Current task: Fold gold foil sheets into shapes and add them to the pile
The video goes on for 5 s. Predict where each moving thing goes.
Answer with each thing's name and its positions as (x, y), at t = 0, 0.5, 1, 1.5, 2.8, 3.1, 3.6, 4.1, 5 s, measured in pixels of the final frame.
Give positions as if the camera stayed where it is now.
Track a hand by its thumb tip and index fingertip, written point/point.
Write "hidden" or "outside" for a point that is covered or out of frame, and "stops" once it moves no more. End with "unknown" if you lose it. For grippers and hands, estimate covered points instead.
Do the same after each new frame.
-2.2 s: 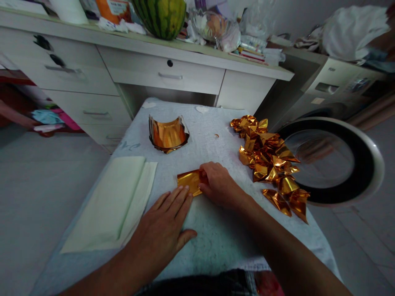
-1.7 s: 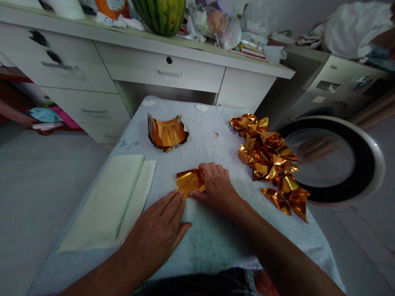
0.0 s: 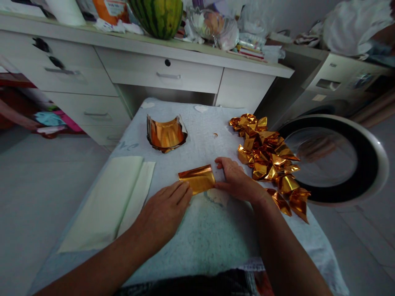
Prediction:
left hand: (185, 201)/(192, 192) (186, 198)/(191, 197) (189, 182)/(190, 167) (189, 167)/(187, 163) (190, 186)/(197, 182) (190, 185)/(190, 191) (190, 191)/(190, 194) (188, 184)/(185, 191) (186, 182)/(182, 188)
right hand: (216, 183)/(214, 163) (205, 173)/(201, 166) (208, 175)/(205, 171) (203, 177)/(204, 171) (208, 169)/(208, 170) (207, 173)/(207, 164) (209, 188)/(206, 191) (209, 182)/(212, 188) (209, 183)/(212, 187)

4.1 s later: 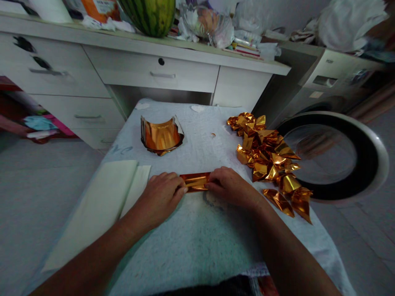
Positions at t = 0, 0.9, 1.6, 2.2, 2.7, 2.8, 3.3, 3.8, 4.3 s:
right hand: (207, 185)/(211, 191) (207, 186)/(211, 190) (208, 184)/(210, 188) (207, 184)/(212, 188) (206, 186)/(201, 193) (204, 186)/(200, 191) (186, 188)/(196, 183) (202, 187)/(210, 173) (217, 186)/(218, 170)

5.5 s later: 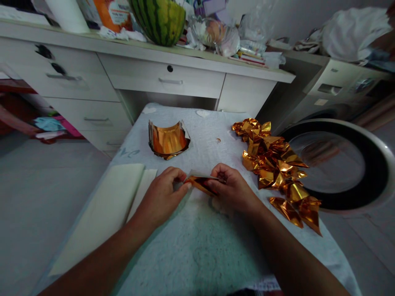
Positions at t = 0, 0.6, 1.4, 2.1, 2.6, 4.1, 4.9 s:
gold foil sheet: (201, 183) (203, 200) (206, 197) (203, 188) (195, 202) (192, 210) (189, 210)
left hand: (190, 184)/(186, 185) (197, 182)/(195, 186) (203, 188)/(195, 203) (179, 170)/(180, 163) (196, 188)/(197, 195) (199, 196)/(197, 204) (200, 195)/(197, 203)
right hand: (207, 182)/(214, 181) (201, 188)/(205, 187) (213, 171)/(217, 176) (216, 167)/(220, 171) (207, 180)/(212, 184) (199, 198)/(205, 197) (200, 196)/(204, 198)

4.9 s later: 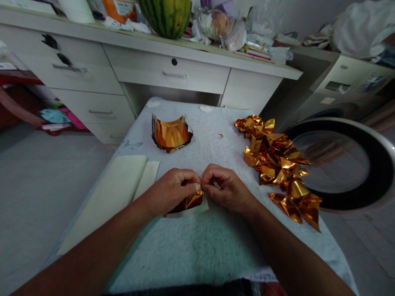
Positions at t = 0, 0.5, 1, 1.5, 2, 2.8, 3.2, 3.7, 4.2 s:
gold foil sheet: (190, 201) (190, 201) (189, 202) (193, 196) (196, 193) (198, 190) (198, 190) (200, 184) (200, 186)
left hand: (201, 187)/(198, 195) (202, 187)/(199, 194) (203, 188)/(199, 194) (203, 184)/(202, 190) (198, 184)/(196, 186) (200, 204)/(200, 197) (199, 202)/(199, 199) (199, 197)/(201, 200) (202, 196)/(204, 198)
right hand: (201, 188)/(205, 190) (201, 187)/(205, 190) (202, 188)/(206, 191) (204, 180)/(208, 180) (203, 188)/(203, 188) (216, 198)/(211, 196) (210, 198)/(206, 197) (211, 195)/(208, 194) (212, 193)/(208, 195)

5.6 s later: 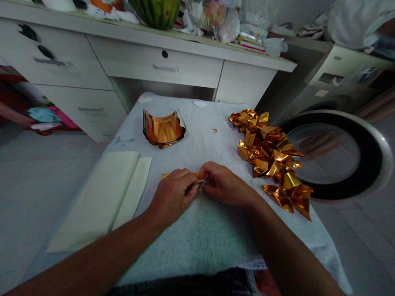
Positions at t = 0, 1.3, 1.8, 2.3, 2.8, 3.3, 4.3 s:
right hand: (206, 187)/(202, 181) (203, 177)/(201, 180) (204, 171)/(202, 175) (205, 181)/(203, 180) (206, 176)/(203, 177) (205, 174)/(204, 175) (208, 176)/(201, 168)

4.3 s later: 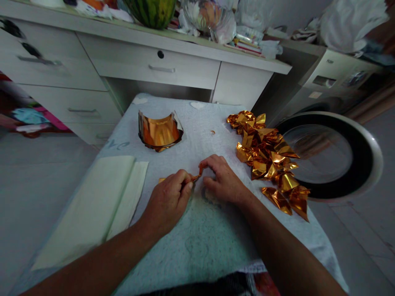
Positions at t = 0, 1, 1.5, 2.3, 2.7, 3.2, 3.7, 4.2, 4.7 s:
gold foil sheet: (193, 178) (191, 177) (191, 177) (191, 179) (189, 180) (184, 181) (182, 185) (181, 184) (185, 185)
left hand: (190, 183)/(190, 189) (190, 179)/(189, 185) (189, 180)/(189, 186) (188, 187)/(190, 194) (190, 192)/(193, 198) (192, 196)/(195, 200) (194, 190)/(203, 186) (194, 191)/(203, 188) (192, 184)/(199, 182)

